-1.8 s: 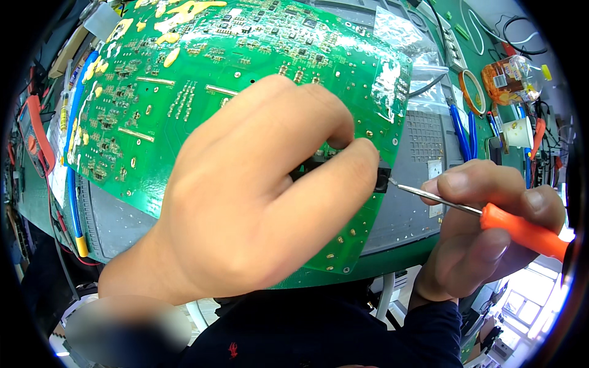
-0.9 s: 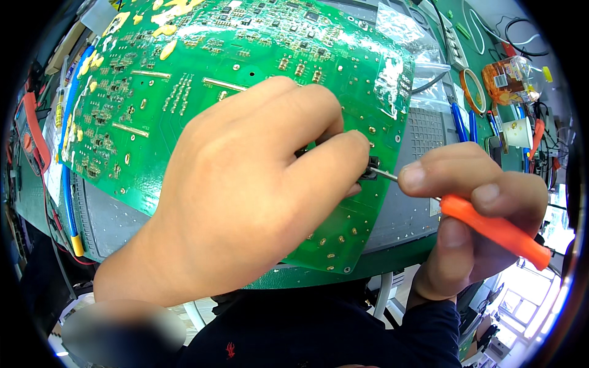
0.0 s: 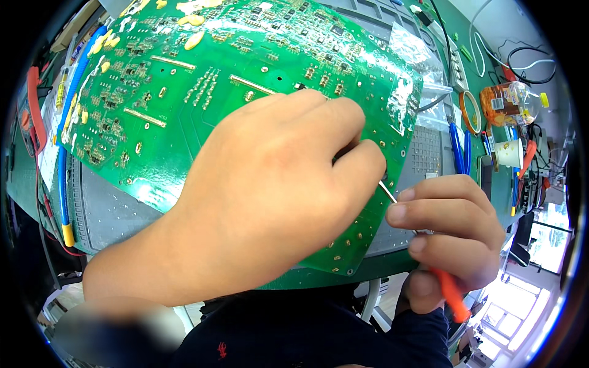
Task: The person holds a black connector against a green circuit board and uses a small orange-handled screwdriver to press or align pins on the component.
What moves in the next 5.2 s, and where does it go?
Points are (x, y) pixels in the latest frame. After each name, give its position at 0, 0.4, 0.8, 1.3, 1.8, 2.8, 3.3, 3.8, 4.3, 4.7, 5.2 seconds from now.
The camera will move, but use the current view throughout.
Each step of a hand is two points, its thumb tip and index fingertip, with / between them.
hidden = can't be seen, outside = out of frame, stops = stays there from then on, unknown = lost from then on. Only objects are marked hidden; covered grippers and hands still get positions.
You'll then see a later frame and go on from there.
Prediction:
orange-handled screwdriver: (438, 271) (439, 262) (453, 286) (427, 245) (445, 232) (421, 164) (417, 166) (414, 167) (412, 158) stops
black connector: (342, 154) (342, 162) (352, 169) (361, 172) (346, 155) (361, 141) (363, 146) (321, 123) (343, 136) (333, 137) (336, 140)
left hand: (341, 192)/(367, 152) (343, 194)/(365, 156) (347, 199)/(373, 163) (343, 197)/(373, 165) (351, 189)/(383, 156) (325, 153)/(351, 123) (340, 145)/(365, 121) (338, 149)/(370, 124) (328, 141)/(353, 115) (323, 142)/(353, 116) (325, 143)/(357, 117)
right hand: (410, 294)/(422, 238) (435, 304)/(421, 235) (425, 306)/(415, 239) (414, 295)/(421, 209) (482, 287)/(428, 179) (421, 157)/(441, 169) (421, 163)/(442, 170) (420, 159)/(436, 171) (419, 146)/(430, 162) (405, 157)/(425, 154) (409, 161)/(424, 162)

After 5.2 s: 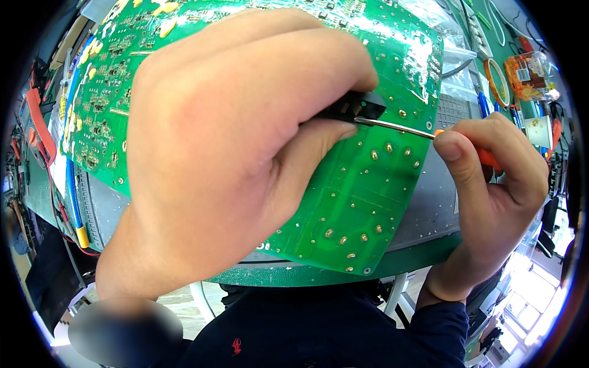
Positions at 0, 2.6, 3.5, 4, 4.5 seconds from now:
orange-handled screwdriver: (439, 135) (443, 128) (439, 128) (444, 134) (452, 140)
right hand: (435, 134)/(453, 135) (424, 133)/(446, 136) (419, 137)/(443, 137) (422, 147)/(449, 136) (426, 163)/(465, 135)

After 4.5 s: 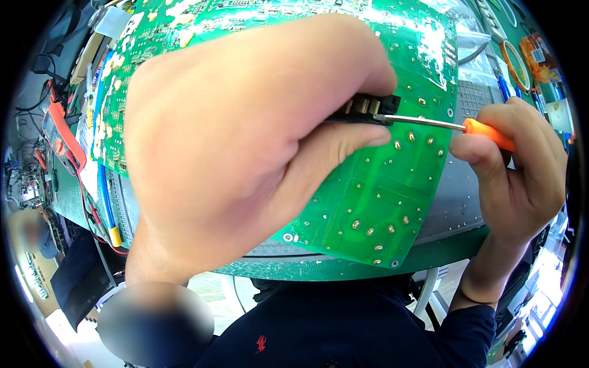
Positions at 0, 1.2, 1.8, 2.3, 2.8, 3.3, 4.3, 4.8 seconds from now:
orange-handled screwdriver: (473, 127) (471, 130) (460, 128) (457, 120) (469, 131) (469, 137) (477, 147) (476, 142)
black connector: (352, 109) (383, 107) (389, 108) (360, 106) (370, 116) (383, 137) (400, 156) (403, 142)
left hand: (347, 120)/(364, 71) (339, 107)/(363, 64) (347, 104)/(375, 64) (341, 111)/(365, 72) (347, 130)/(371, 86) (359, 154)/(384, 103) (370, 170)/(400, 116) (368, 147)/(401, 95)
right hand: (449, 152)/(486, 121) (447, 146)/(479, 134) (446, 135)/(470, 151) (443, 129)/(470, 132) (447, 137)/(477, 138) (450, 143)/(484, 148) (451, 157)/(482, 157) (452, 146)/(478, 154)

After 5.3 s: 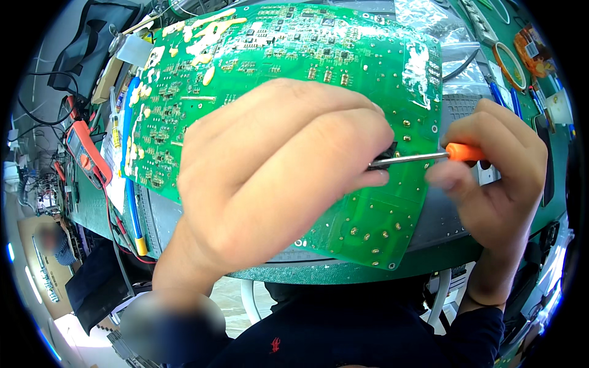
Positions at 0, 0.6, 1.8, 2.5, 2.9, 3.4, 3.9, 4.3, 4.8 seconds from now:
orange-handled screwdriver: (456, 152) (418, 173) (434, 169) (459, 177) (463, 184) (464, 181) (465, 177) (462, 165) (460, 168)
black connector: (383, 158) (397, 168) (394, 163) (354, 157) (359, 163) (356, 170) (403, 160) (397, 155) (356, 133)
left hand: (363, 167)/(372, 121) (381, 190)/(395, 128) (374, 183)/(388, 130) (376, 181)/(401, 138) (375, 187)/(404, 146) (376, 187)/(406, 151) (361, 167)/(395, 128) (358, 161)/(386, 117) (357, 164)/(390, 125)
right hand: (416, 175)/(458, 143) (425, 174)/(413, 139) (410, 176)/(412, 139) (415, 173)/(417, 135) (409, 178)/(419, 143) (413, 182)/(414, 150) (434, 192)/(451, 164) (435, 177)/(451, 163) (435, 175)/(446, 166)

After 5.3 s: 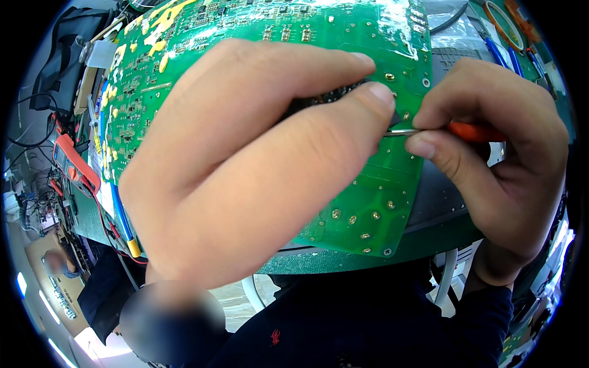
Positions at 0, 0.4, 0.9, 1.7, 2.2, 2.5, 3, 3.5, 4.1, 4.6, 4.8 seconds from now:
orange-handled screwdriver: (457, 130) (459, 124) (457, 126) (413, 136) (405, 137) (403, 137) (399, 133) (398, 130) (402, 128) (410, 131) (459, 140)
black connector: (322, 99) (379, 113) (372, 113) (378, 128) (373, 126) (370, 127) (356, 128) (349, 127) (335, 131) (348, 132) (369, 125)
left hand: (329, 135)/(364, 83) (328, 129)/(355, 78) (341, 131)/(360, 74) (353, 136)/(363, 80) (351, 140)/(359, 84) (349, 142)/(357, 85) (345, 138)/(351, 79) (341, 131)/(347, 75) (331, 131)/(346, 74) (326, 124)/(350, 76) (337, 135)/(356, 84)
right hand: (430, 139)/(438, 127) (431, 128)/(413, 76) (422, 127)/(395, 82) (415, 137)/(392, 91) (420, 131)/(393, 91) (423, 130)/(388, 87) (413, 127)/(382, 77) (406, 123)/(385, 69) (406, 124)/(381, 68) (407, 132)/(381, 77) (407, 140)/(392, 95)

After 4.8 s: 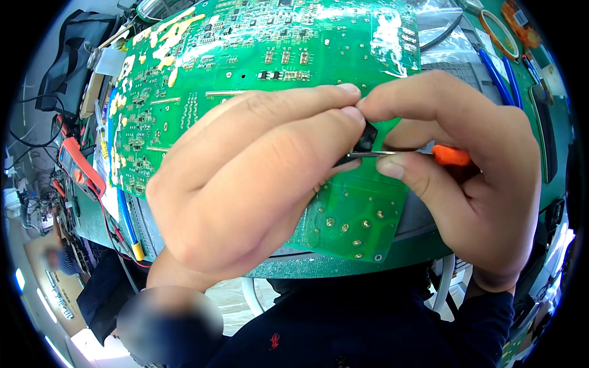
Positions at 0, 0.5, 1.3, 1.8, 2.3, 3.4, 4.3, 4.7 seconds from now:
orange-handled screwdriver: (444, 155) (449, 159) (439, 147) (431, 149) (394, 145) (437, 107) (403, 132) (410, 130)
black connector: (359, 144) (361, 156) (330, 140) (315, 135) (324, 145) (292, 123) (321, 148) (316, 139)
left hand: (332, 152)/(347, 109) (339, 160)/(354, 119) (317, 137)/(333, 92) (321, 144)/(328, 82) (319, 153)/(329, 84) (311, 129)/(313, 69) (339, 157)/(351, 94) (326, 149)/(327, 89)
right hand: (396, 155)/(381, 115) (386, 163)/(383, 133) (390, 138)/(366, 89) (379, 133)/(357, 85) (389, 134)/(372, 95) (398, 116)/(415, 76) (380, 148)/(409, 116) (382, 141)/(423, 126)

